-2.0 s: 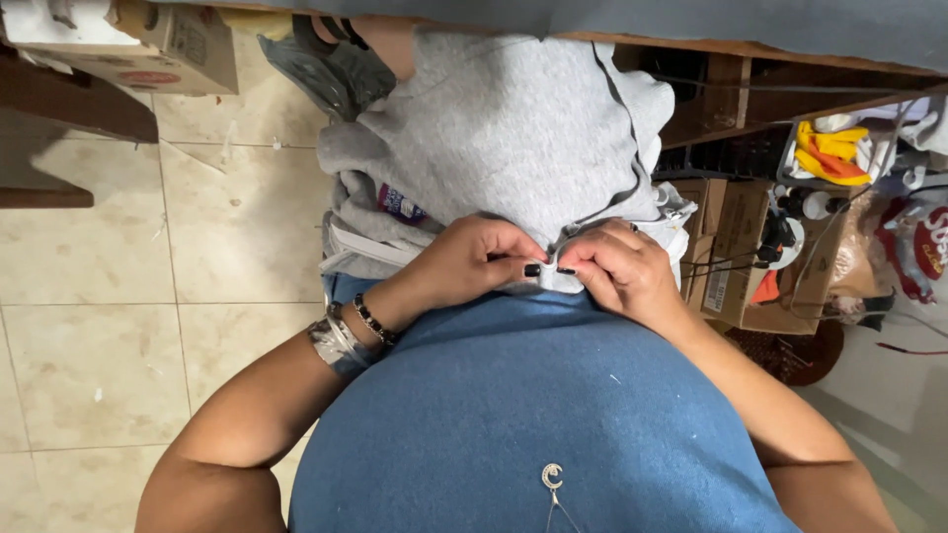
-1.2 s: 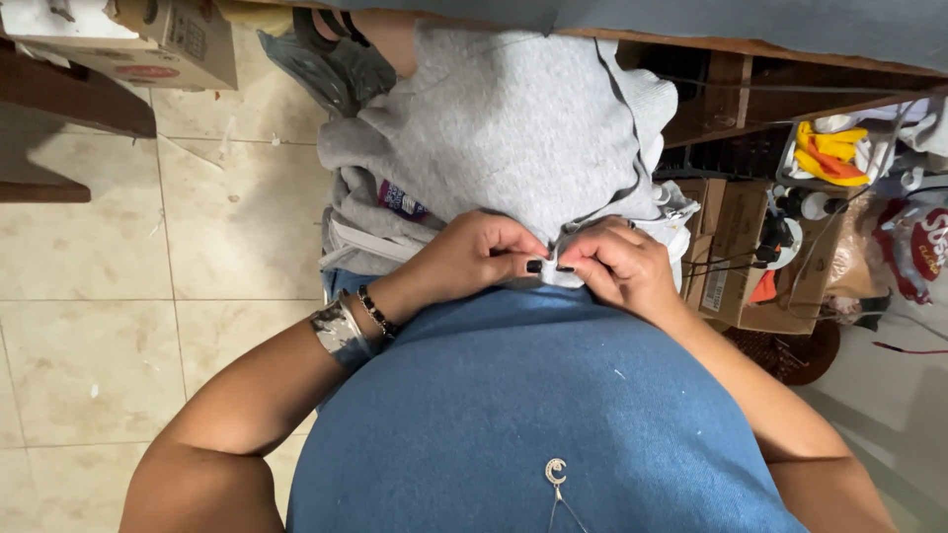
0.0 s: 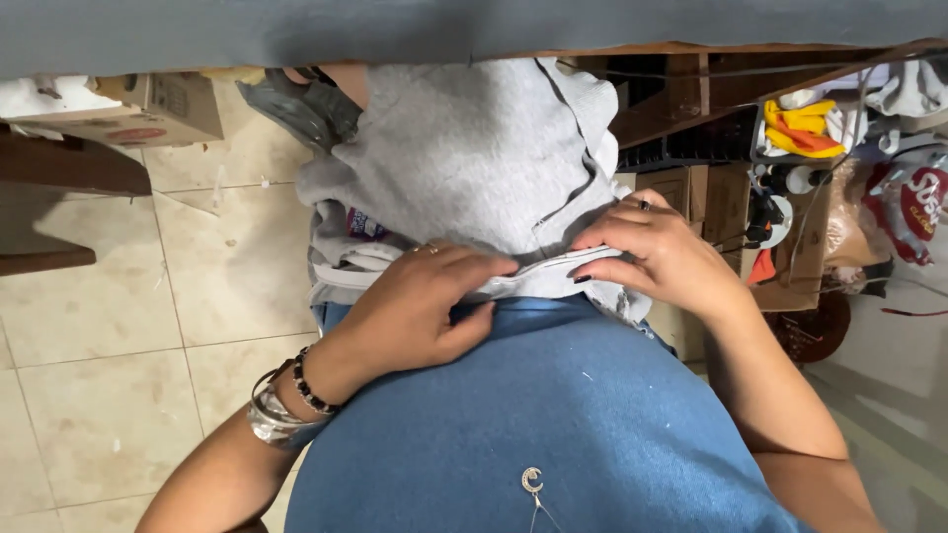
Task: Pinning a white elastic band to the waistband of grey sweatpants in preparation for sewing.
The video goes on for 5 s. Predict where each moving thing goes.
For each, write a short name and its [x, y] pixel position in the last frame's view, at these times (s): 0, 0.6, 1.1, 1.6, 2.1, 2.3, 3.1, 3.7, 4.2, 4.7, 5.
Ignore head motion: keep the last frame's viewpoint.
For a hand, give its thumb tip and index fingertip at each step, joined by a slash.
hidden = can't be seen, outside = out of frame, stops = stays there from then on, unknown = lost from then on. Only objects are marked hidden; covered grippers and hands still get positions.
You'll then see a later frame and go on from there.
grey sweat garment with white band: [474, 185] [477, 182] [474, 184] [479, 182] [565, 203] [496, 182] [491, 184] [516, 197] [492, 185] stops
left hand: [497, 309]/[515, 270] [513, 278]/[520, 278] [544, 277]/[534, 275] [541, 279]/[540, 271] [811, 367]/[796, 353] [670, 250]/[661, 259] [536, 283]/[530, 264] [518, 315]/[494, 297] [502, 289]/[481, 270] [520, 262]/[509, 267] [498, 263]/[518, 261]
right hand: [576, 278]/[576, 255] [578, 268]/[576, 252] [573, 275]/[566, 251] [610, 267]/[605, 246] [940, 332]/[914, 308] [755, 245]/[741, 231] [623, 266]/[621, 239] [735, 285]/[760, 271] [636, 256]/[649, 237] [594, 264]/[600, 242] [602, 269]/[602, 250]

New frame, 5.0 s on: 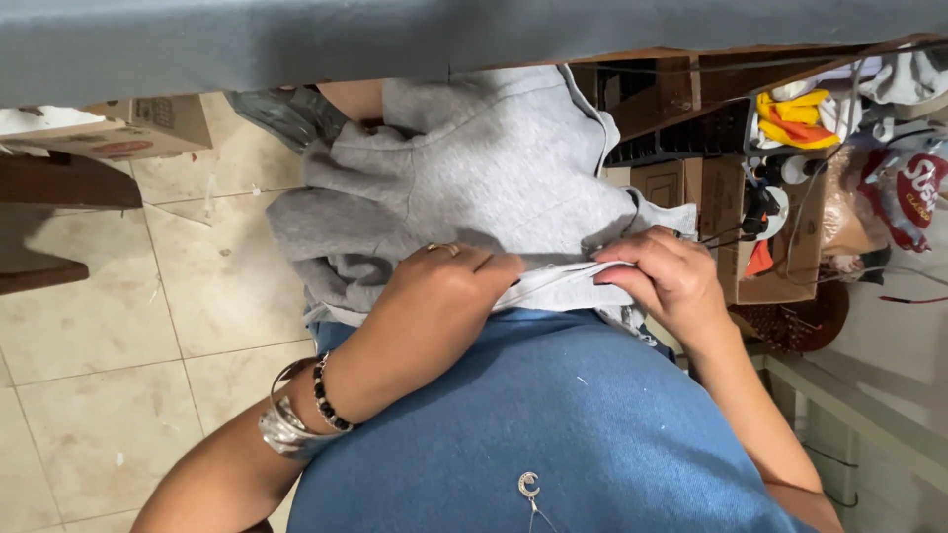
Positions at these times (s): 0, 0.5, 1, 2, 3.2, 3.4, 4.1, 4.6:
left hand: [489, 273]/[510, 271] [538, 295]/[534, 262] [505, 283]/[499, 283] [515, 292]/[516, 289] [507, 308]/[508, 304] [517, 299]/[524, 294] [509, 298]/[512, 296] [507, 276]/[493, 298]
right hand: [595, 275]/[595, 255] [614, 270]/[613, 258] [600, 282]/[598, 267] [555, 299]/[552, 283] [583, 266]/[569, 270] [563, 282]/[557, 284] [558, 303]/[553, 279] [553, 293]/[548, 278]

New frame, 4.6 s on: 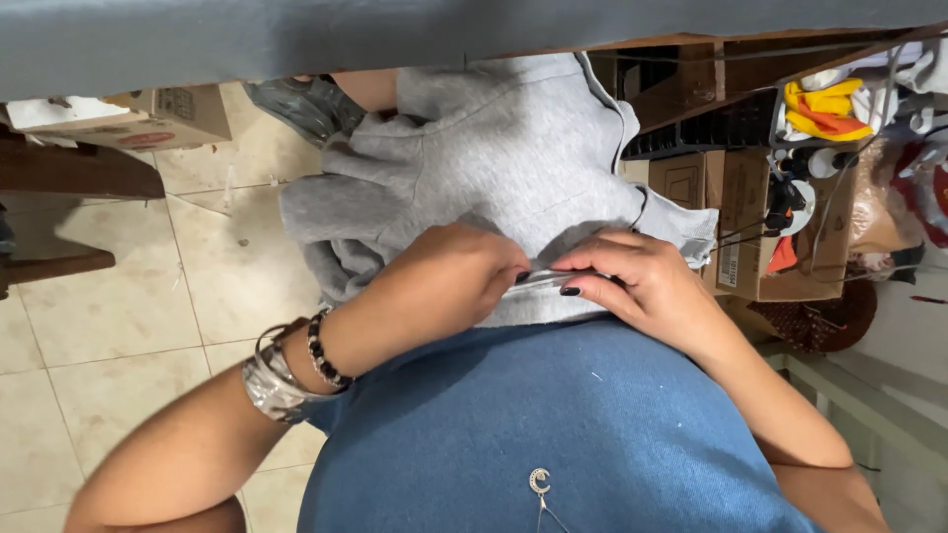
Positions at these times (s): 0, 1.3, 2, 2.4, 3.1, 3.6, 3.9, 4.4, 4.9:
grey sweat garment with white band: [492, 181] [493, 184] [474, 185] [463, 184] [464, 189] [462, 187] stops
left hand: [518, 269]/[503, 291] [500, 289]/[511, 288] [486, 275]/[518, 250] [496, 283]/[506, 266] [505, 285]/[502, 278] [508, 297]/[504, 290] [507, 295]/[505, 286] [494, 285]/[502, 282] [492, 286]/[502, 282]
right hand: [565, 286]/[560, 272] [563, 285]/[560, 276] [551, 271]/[546, 256] [539, 286]/[533, 271] [527, 290]/[528, 271] [532, 282]/[535, 279] [596, 223]/[611, 225] [555, 289]/[540, 275] [531, 280]/[529, 274]

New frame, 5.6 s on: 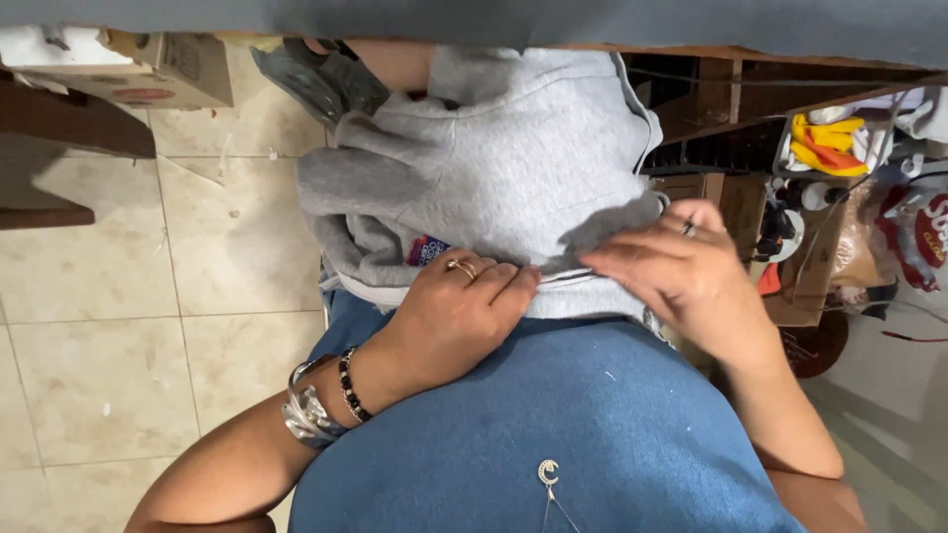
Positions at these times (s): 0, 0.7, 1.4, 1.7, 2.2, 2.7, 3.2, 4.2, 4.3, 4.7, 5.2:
right hand: [604, 276]/[590, 259] [622, 213]/[636, 228] [574, 281]/[579, 272] [569, 270]/[580, 266] [666, 214]/[672, 191] [586, 273]/[585, 274] [613, 262]/[611, 262] [630, 263]/[627, 246] [607, 283]/[598, 262] [602, 277]/[573, 267] [574, 281]/[574, 266]

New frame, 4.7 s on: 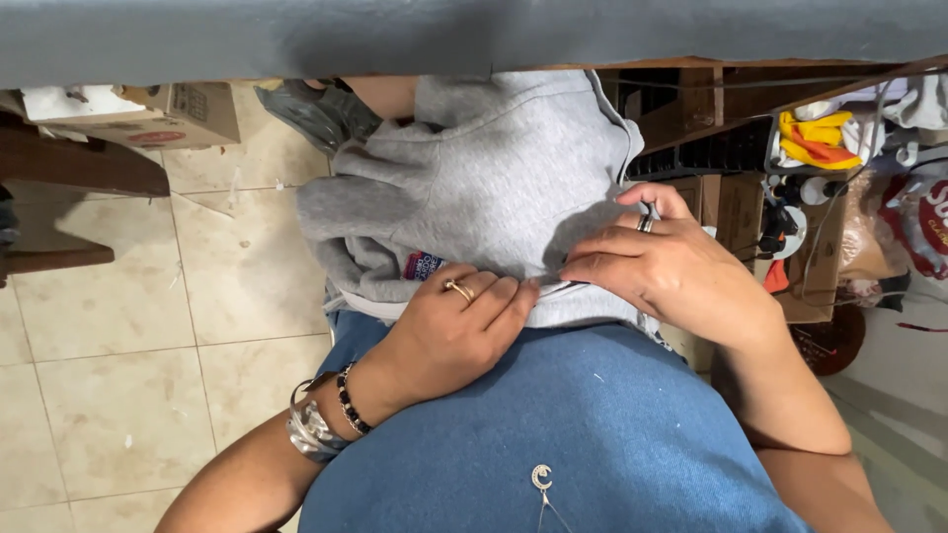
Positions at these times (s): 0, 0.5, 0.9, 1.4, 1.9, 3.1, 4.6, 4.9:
left hand: [518, 294]/[530, 289] [520, 293]/[533, 286] [520, 292]/[533, 285] [519, 291]/[531, 285] [520, 293]/[532, 286] [513, 283]/[520, 272] [485, 282]/[478, 305] [478, 278]/[485, 284]
right hand: [592, 281]/[562, 273] [563, 286]/[563, 271] [587, 288]/[568, 279] [582, 248]/[592, 256] [572, 297]/[562, 275] [718, 187]/[711, 192] [576, 291]/[572, 277] [571, 286]/[568, 272]

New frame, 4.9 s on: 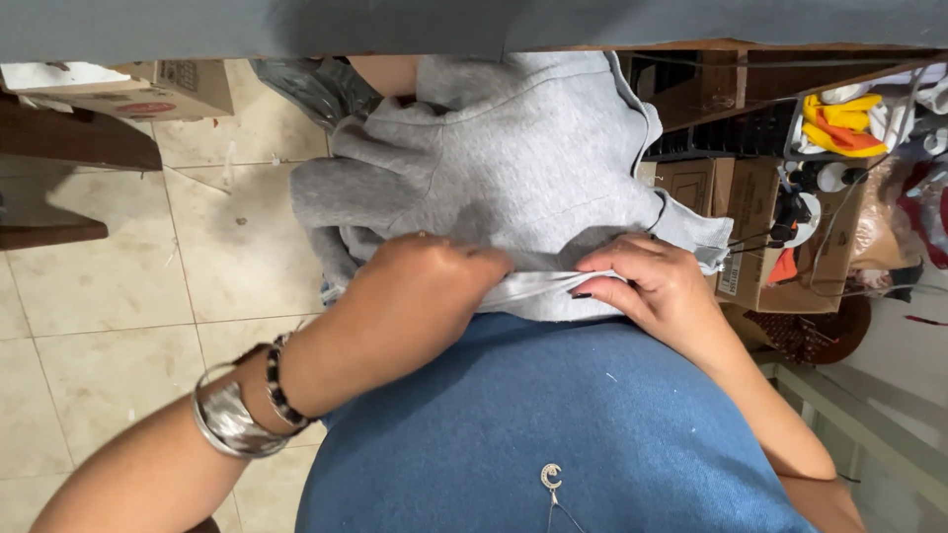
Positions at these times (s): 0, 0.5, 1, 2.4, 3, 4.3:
left hand: [481, 276]/[489, 283] [477, 284]/[499, 253] [486, 291]/[474, 288] [525, 280]/[519, 286] [531, 276]/[529, 273] [526, 274]/[514, 279]
right hand: [580, 286]/[577, 271] [581, 269]/[577, 265] [631, 282]/[636, 264] [589, 278]/[589, 258] [586, 268]/[586, 255] [554, 280]/[561, 263]

